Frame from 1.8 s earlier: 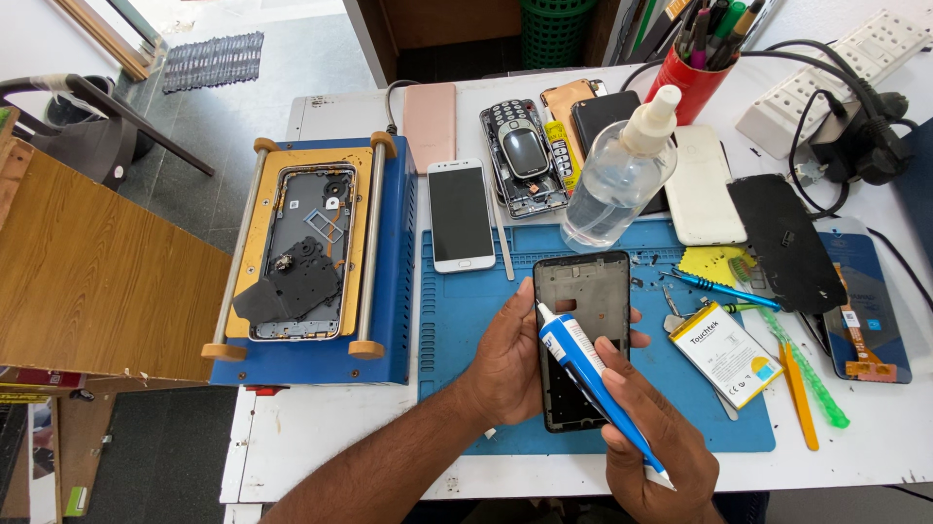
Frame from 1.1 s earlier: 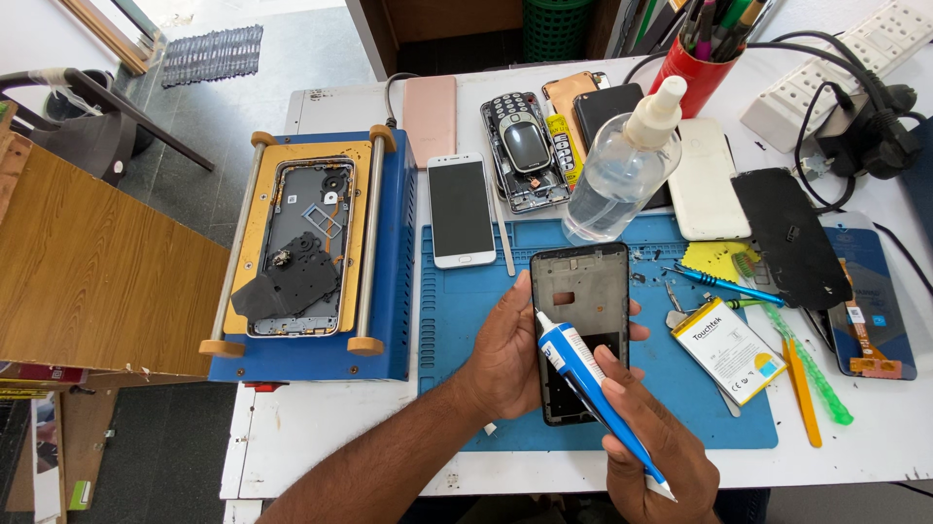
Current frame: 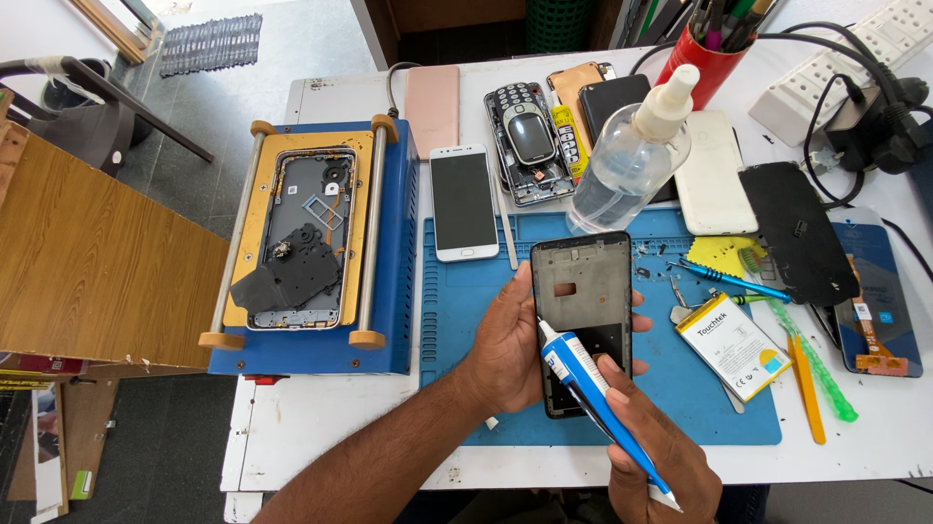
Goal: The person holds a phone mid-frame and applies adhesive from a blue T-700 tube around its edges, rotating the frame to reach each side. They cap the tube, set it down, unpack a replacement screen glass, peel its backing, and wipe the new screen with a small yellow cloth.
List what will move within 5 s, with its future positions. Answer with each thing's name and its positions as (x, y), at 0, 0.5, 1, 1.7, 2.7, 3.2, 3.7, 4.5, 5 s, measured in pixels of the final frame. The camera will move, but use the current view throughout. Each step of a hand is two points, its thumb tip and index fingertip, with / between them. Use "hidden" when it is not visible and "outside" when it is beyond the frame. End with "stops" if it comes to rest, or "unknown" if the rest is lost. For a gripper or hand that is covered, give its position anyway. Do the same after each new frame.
blue and white adhesive tube: (602, 408) (601, 414) (597, 425) (602, 422) (604, 432) (601, 440) (600, 447) (604, 464) (606, 473)
left hand: (522, 257)/(615, 261) (517, 255)/(613, 259) (510, 252)/(606, 252) (512, 255)/(611, 256) (516, 255)/(611, 252) (512, 253)/(608, 247) (506, 255)/(605, 250) stops
right hand: (611, 440)/(614, 391) (612, 444)/(616, 396) (608, 454)/(610, 407) (615, 450)/(619, 397) (619, 469)/(619, 419) (613, 472)/(615, 418) (619, 489)/(617, 427) (618, 508)/(615, 446) (617, 508)/(621, 456)

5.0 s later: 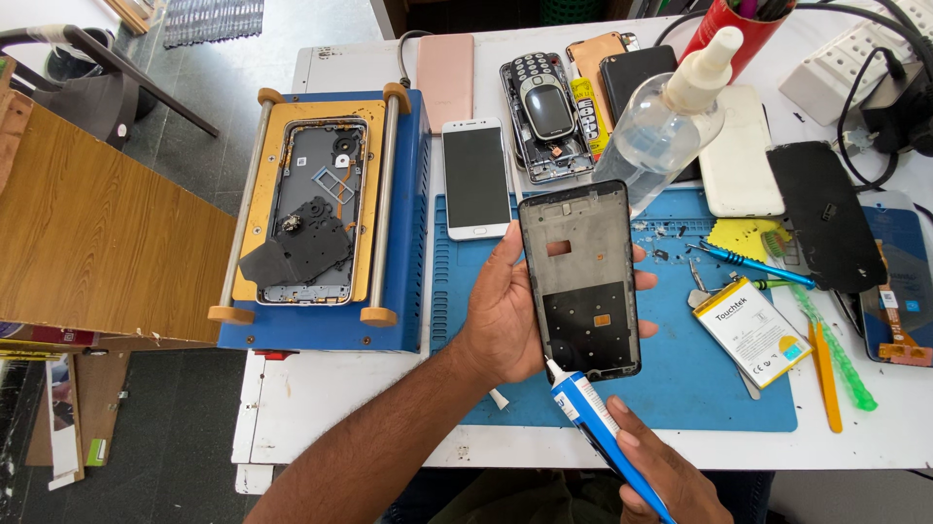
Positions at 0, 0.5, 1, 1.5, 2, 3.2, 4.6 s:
blue and white adhesive tube: (608, 442) (610, 453) (612, 461) (614, 464) (618, 467) (630, 473) (635, 475)
right hand: (617, 477)/(623, 426) (614, 488)/(620, 435) (613, 500)/(615, 441) (615, 501)/(615, 444) (619, 504)/(621, 445) (640, 509)/(643, 456) (645, 518)/(647, 463)

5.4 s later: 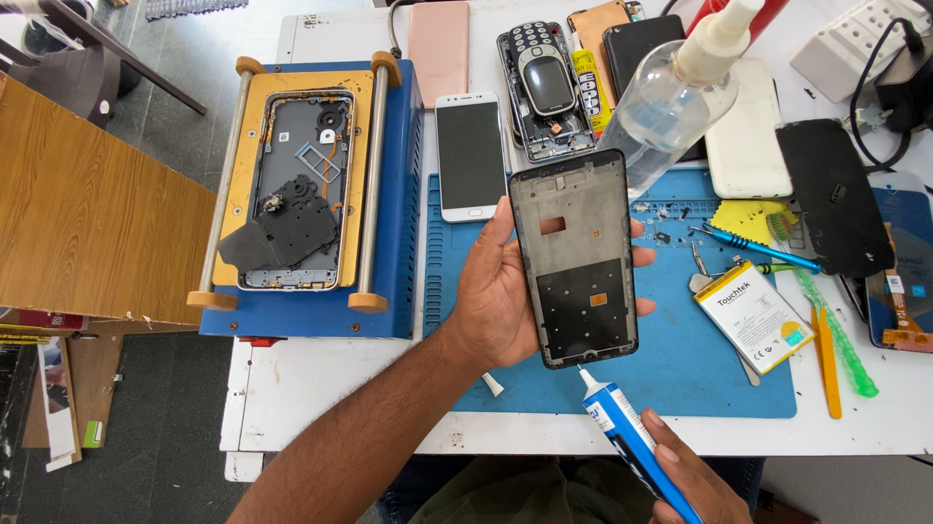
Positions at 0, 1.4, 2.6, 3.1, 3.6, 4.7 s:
blue and white adhesive tube: (640, 448) (635, 450) (612, 458) (638, 453) (640, 454) (738, 446)
right hand: (652, 486)/(655, 440) (644, 483)/(648, 441) (625, 497)/(627, 449) (648, 488)/(653, 445) (650, 486)/(657, 433) (802, 428)/(734, 403)

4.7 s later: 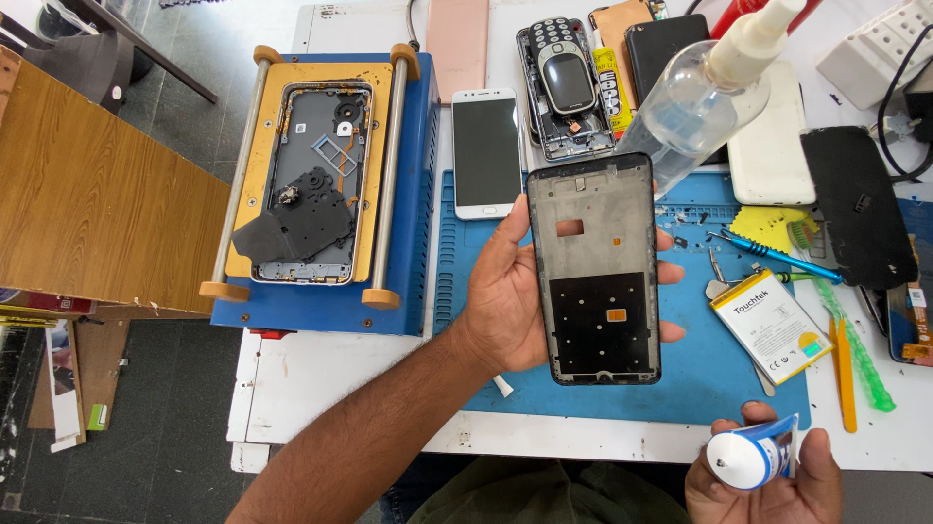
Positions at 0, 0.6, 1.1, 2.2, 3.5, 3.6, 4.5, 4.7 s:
black and gray phone mid-frame: (598, 271) (605, 289) (608, 285) (622, 301) (646, 343) stops
blue and white adhesive tube: (754, 453) (754, 449) (755, 447) (779, 441) (726, 382) stops
left hand: (519, 194)/(630, 200) (532, 199)/(642, 229) (539, 202)/(657, 222) (560, 213)/(671, 232) (598, 265)/(691, 292) stops
right hand: (821, 436)/(750, 409) (819, 428)/(749, 406) (819, 429)/(754, 403) (846, 432)/(779, 398) (762, 454)/(767, 384) (762, 455)/(767, 385) (768, 456)/(765, 391) (773, 452)/(766, 384)

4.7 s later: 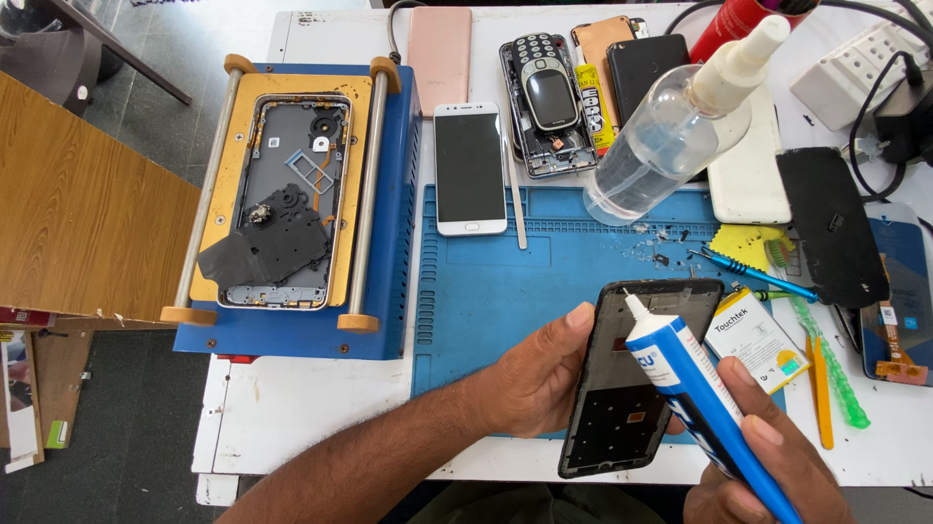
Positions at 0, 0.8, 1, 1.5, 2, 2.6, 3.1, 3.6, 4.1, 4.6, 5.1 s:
black and gray phone mid-frame: (631, 381) (632, 366) (631, 359) (613, 324) (606, 328) (582, 365) (593, 348) stops
blue and white adhesive tube: (704, 410) (746, 413) (812, 403) (834, 376) (822, 369) (808, 366) (797, 373) (626, 393) (415, 413) (454, 425) (523, 464)
small white tube cap: (491, 409) (491, 409) (491, 409) (491, 409) (491, 409) (491, 409) (491, 409) (491, 409) (491, 409) (546, 394) (636, 428)
left hand: (581, 294)/(671, 323) (583, 278)/(674, 307) (581, 270)/(680, 295) (563, 228)/(659, 258) (568, 227)/(648, 266) (596, 264)/(604, 308) (673, 297)/(617, 311) (657, 403)/(672, 368) (400, 408)/(447, 370) (474, 435)/(476, 400) (550, 485)/(540, 428)
right hand: (754, 479)/(746, 411) (795, 403)/(812, 355) (824, 379)/(843, 342) (816, 345)/(842, 309) (877, 370)/(803, 331) (886, 380)/(798, 339) (854, 391)/(803, 358) (658, 414)/(630, 387) (549, 430)/(544, 407) (546, 405)/(534, 373) (650, 412)/(623, 400)

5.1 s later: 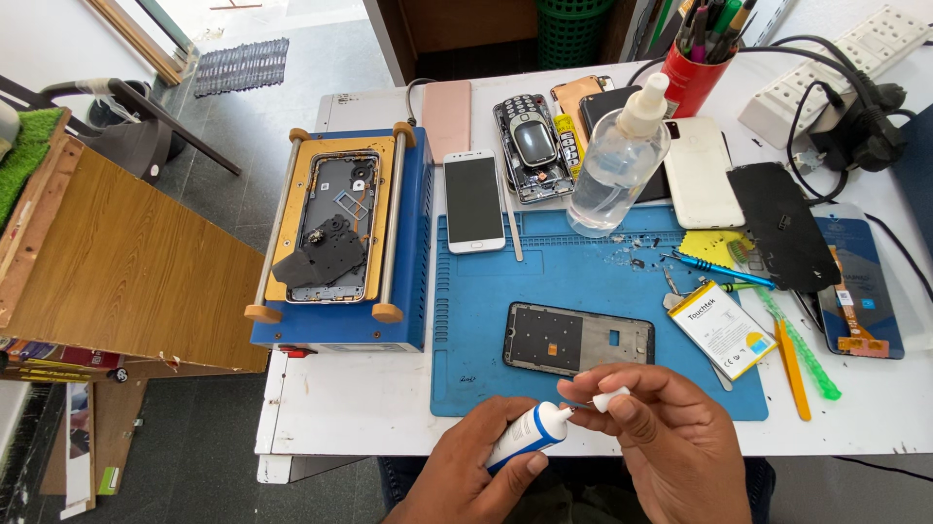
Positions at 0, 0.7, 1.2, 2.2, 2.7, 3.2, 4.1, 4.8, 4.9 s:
blue and white adhesive tube: (522, 441) (526, 444) (526, 442) (535, 451) (517, 459) (549, 442) (551, 429) (608, 427) (616, 414)
small white tube cap: (609, 399) (605, 410) (593, 413) (590, 445) (582, 457) (600, 449) (633, 434) hidden hidden
left hand: (542, 452)/(538, 414) (545, 457)/(540, 416) (546, 456)/(541, 417) (557, 481)/(555, 421) (551, 484)/(549, 439) (573, 482)/(565, 408) (531, 445)/(547, 406) (565, 432)/(591, 413) (579, 420)/(602, 379)
right hand: (625, 391)/(605, 385) (618, 400)/(599, 400) (601, 406)/(589, 406) (596, 425)/(610, 453) (583, 472)/(590, 449) (594, 424)/(597, 470) (630, 442)/(636, 428) (620, 450)/(610, 396) (630, 436)/(619, 388)

